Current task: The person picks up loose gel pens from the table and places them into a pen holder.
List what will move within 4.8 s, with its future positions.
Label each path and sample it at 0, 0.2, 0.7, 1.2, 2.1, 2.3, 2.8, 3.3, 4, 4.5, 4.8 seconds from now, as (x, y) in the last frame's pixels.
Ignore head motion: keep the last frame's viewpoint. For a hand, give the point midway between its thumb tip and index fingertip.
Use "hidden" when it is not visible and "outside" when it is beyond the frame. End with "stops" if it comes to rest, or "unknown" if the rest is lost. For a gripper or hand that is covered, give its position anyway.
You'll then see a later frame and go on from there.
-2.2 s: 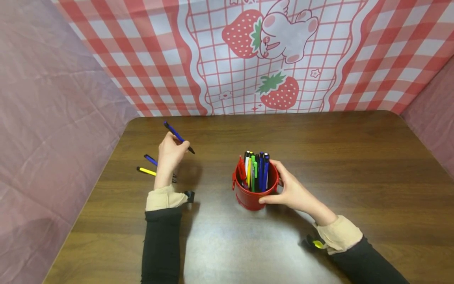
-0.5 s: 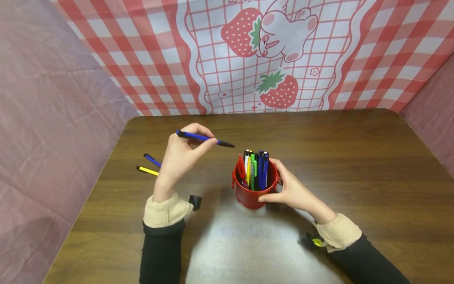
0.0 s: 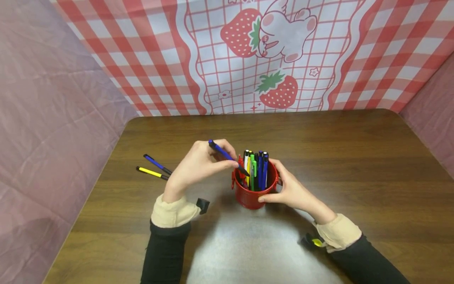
blue gel pen: (229, 158) (237, 162) (242, 166) (246, 171) (248, 175) stops
left hand: (240, 161) (246, 163) (251, 168) (253, 169) (253, 167) (254, 168) (254, 165) (220, 138) (173, 148) (169, 160) (168, 162)

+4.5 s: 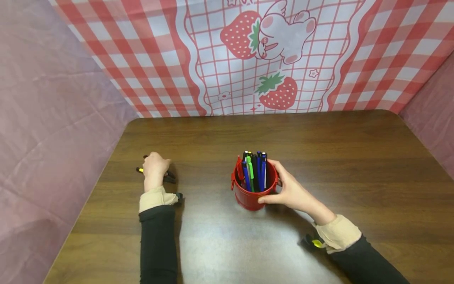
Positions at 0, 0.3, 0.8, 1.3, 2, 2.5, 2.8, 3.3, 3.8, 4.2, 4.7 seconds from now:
blue gel pen: (170, 174) (170, 174) (165, 172) (157, 162) (159, 147) (173, 137) (184, 136) (205, 141) (231, 154) (238, 161) (244, 174)
left hand: (169, 161) (169, 163) (162, 166) (161, 159) (163, 147) (180, 138) (192, 137) (211, 138) (236, 152) (243, 157) (244, 154)

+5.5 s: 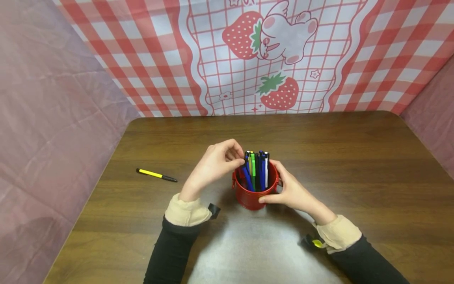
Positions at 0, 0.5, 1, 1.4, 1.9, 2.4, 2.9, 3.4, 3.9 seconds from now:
yellow gel pen: (157, 174) (157, 174) (157, 174) (157, 175) (152, 173) (159, 149) (197, 146) (230, 159) (238, 172)
left hand: (245, 157) (181, 143) (152, 166) (151, 170) (141, 162) (150, 136) (188, 126) (226, 140) (241, 152)

